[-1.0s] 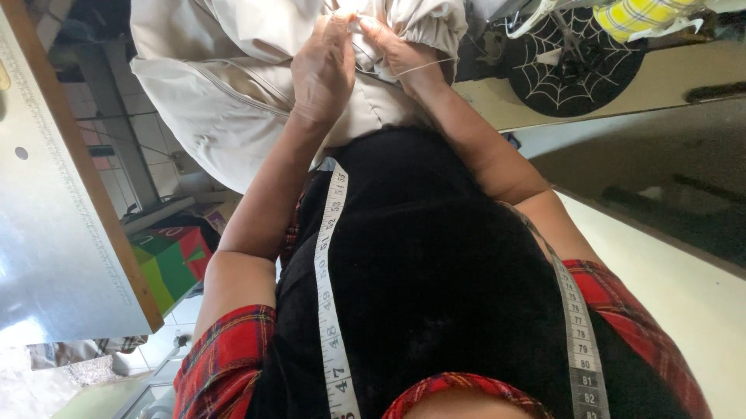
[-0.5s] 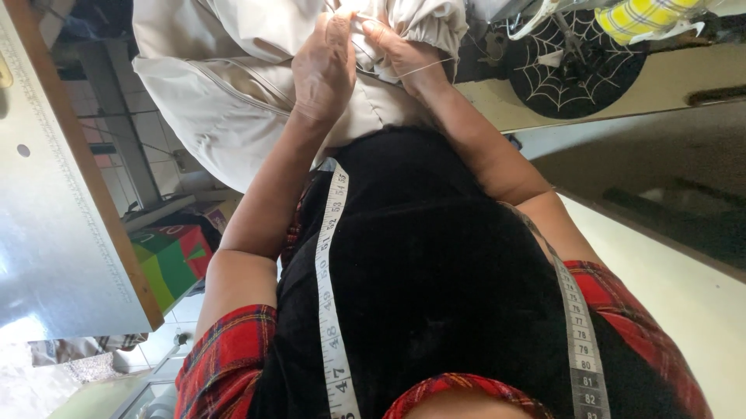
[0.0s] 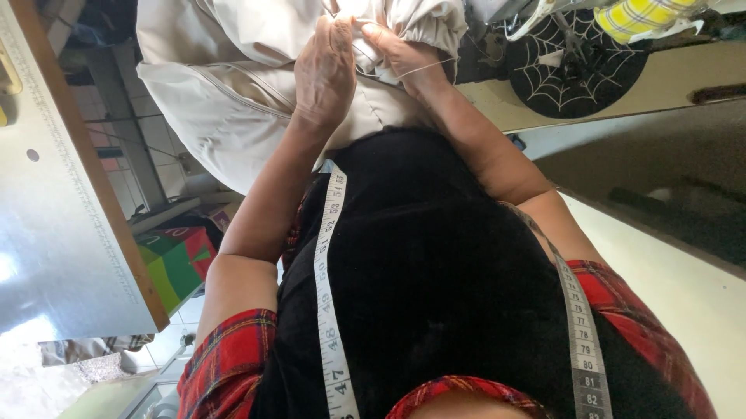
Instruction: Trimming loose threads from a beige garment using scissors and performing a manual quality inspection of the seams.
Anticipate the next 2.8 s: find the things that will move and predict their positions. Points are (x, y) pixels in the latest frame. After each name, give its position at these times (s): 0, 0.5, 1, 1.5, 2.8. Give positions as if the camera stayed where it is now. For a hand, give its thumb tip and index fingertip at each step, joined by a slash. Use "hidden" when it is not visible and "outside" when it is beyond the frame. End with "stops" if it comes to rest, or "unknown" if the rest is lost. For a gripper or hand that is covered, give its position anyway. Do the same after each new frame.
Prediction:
left hand: (339, 29)/(344, 19) (337, 30)/(344, 16) (343, 17)/(343, 25) (343, 13)/(344, 32) (337, 14)/outside
right hand: (364, 30)/(358, 20) (362, 29)/(351, 19) (360, 30)/(352, 17) (363, 29)/(364, 14) (371, 37)/(376, 53)

